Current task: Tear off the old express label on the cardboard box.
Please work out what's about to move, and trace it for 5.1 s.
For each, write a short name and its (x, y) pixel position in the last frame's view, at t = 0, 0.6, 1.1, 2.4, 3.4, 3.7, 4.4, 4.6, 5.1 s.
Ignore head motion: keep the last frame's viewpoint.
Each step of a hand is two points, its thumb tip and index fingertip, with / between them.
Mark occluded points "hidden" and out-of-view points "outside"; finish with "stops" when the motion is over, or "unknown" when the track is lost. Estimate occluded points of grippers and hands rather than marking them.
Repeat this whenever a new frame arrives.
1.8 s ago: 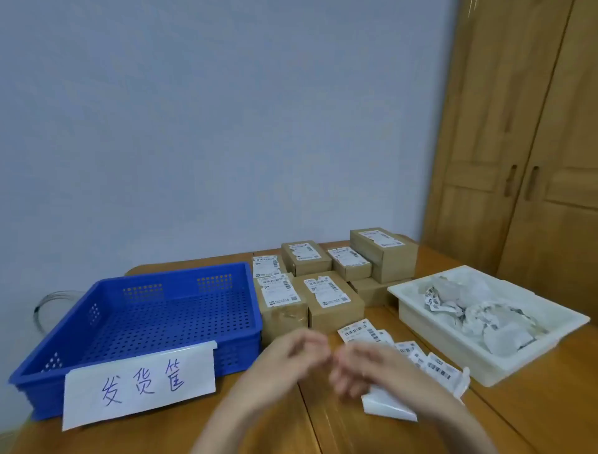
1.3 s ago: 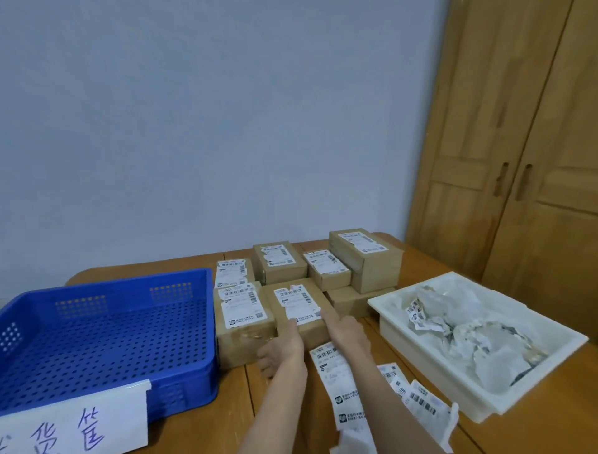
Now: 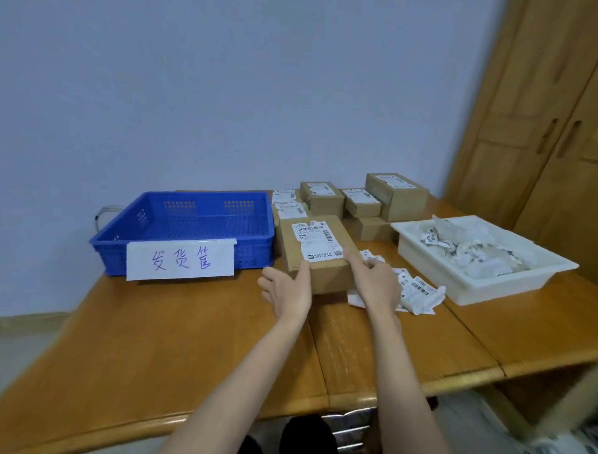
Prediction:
flat brown cardboard box: (316, 253) (298, 302) (296, 297) stops
old white express label: (317, 241) (297, 288) (297, 294) stops
left hand: (302, 259)/(279, 270) (280, 311)/(260, 304) (265, 264)/(258, 267) (264, 261)/(270, 256) stops
right hand: (348, 246)/(354, 275) (327, 299)/(339, 313) (327, 278)/(337, 274) (280, 267)/(275, 270) (285, 270)/(276, 257) (278, 273)/(272, 275) (289, 265)/(284, 262) (286, 266)/(284, 267) (309, 265)/(300, 262)

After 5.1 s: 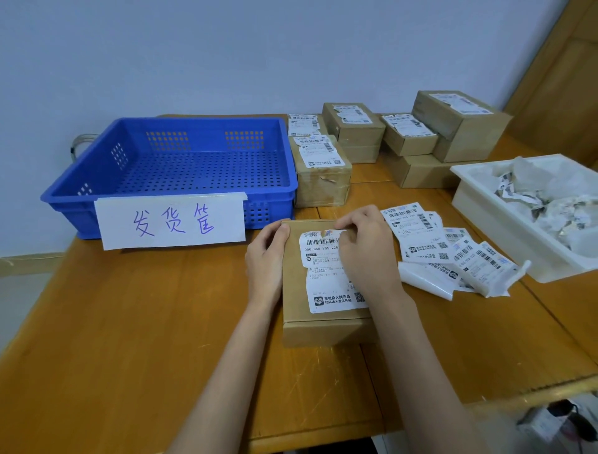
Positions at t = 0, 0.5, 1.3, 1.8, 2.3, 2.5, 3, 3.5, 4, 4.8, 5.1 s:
right hand: (349, 232)/(336, 227) (339, 228)/(335, 230) (356, 231)/(353, 226) (346, 233)/(344, 237) (346, 236)/(348, 241) (338, 237)/(343, 246) (292, 258)/(309, 254) (307, 256)/(311, 260) (308, 252)/(314, 258) (309, 245)/(323, 256) (319, 241)/(326, 257)

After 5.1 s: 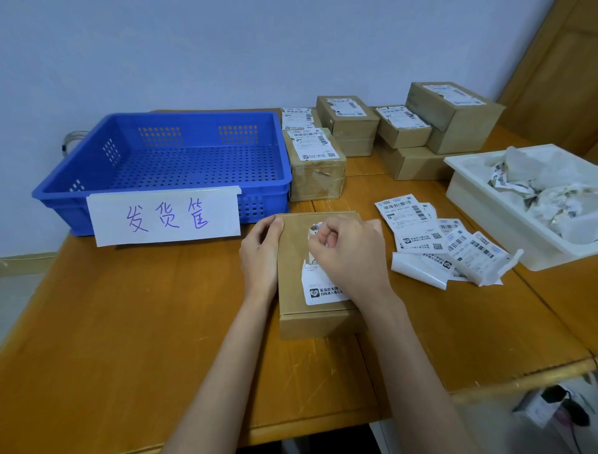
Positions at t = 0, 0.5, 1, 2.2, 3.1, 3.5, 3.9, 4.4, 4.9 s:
old white express label: (320, 269) (320, 266) (319, 243) (328, 260) (324, 261) stops
right hand: (313, 233)/(320, 248) (308, 223)/(333, 259) (301, 264)/(309, 272) (342, 235)/(342, 245) (339, 238)/(337, 240) (340, 247)/(342, 226) (331, 249)/(337, 229) (319, 237)/(314, 234) (319, 230)/(312, 222)

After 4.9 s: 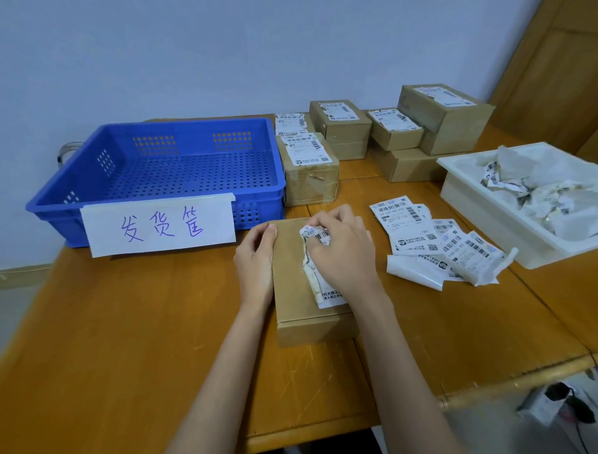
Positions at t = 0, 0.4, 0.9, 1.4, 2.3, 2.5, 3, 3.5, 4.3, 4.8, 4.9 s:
right hand: (313, 235)/(306, 227) (311, 238)/(314, 237) (309, 243)/(299, 241) (325, 242)/(310, 223) (319, 241)/(304, 243) (327, 239)/(313, 250) (298, 247)/(329, 233) (323, 248)/(334, 221) (301, 297)/(317, 300) (309, 278)/(316, 273) (305, 287)/(318, 275)

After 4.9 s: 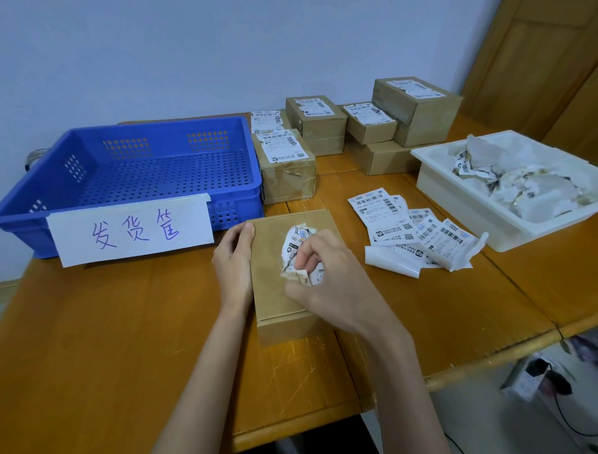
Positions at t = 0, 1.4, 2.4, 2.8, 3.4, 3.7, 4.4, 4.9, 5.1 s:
right hand: (283, 283)/(295, 270) (286, 268)/(298, 265) (330, 271)/(327, 270) (326, 261)/(326, 236) (336, 268)/(336, 262) (335, 261)/(334, 263) (325, 255)/(325, 236) (321, 237)/(330, 264) (331, 244)/(331, 262)

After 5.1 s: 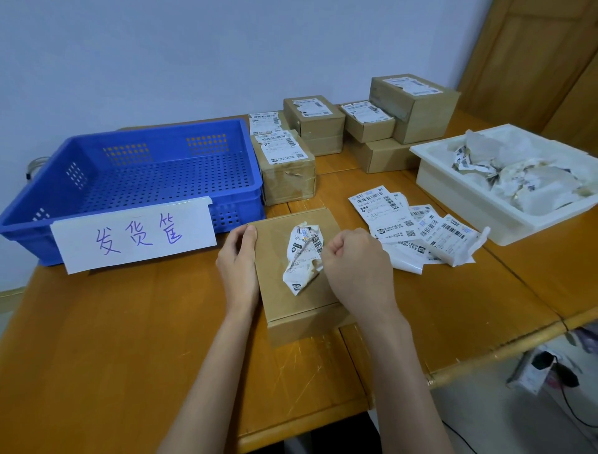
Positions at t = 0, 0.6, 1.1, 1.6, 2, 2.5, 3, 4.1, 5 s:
flat brown cardboard box: (305, 275) (303, 276) (303, 275) (306, 275) (306, 275) (308, 274) (308, 274) (322, 250) (322, 250)
old white express label: (304, 257) (297, 260) (297, 262) (296, 264) (295, 267) (297, 261) (304, 241) (575, 177) (553, 162)
left hand: (249, 227)/(257, 226) (249, 227)/(257, 227) (248, 226)/(256, 226) (249, 228)/(257, 227) (248, 227)/(255, 226) (249, 227)/(258, 228) (250, 227)/(258, 228) (506, 184)/(500, 198) (499, 190)/(481, 202)
right hand: (333, 243)/(334, 261) (322, 243)/(315, 259) (310, 249)/(308, 265) (310, 247)/(304, 230) (300, 253)/(289, 233) (295, 254)/(298, 224) (296, 258)/(312, 209) (586, 182)/outside (537, 150)/(544, 149)

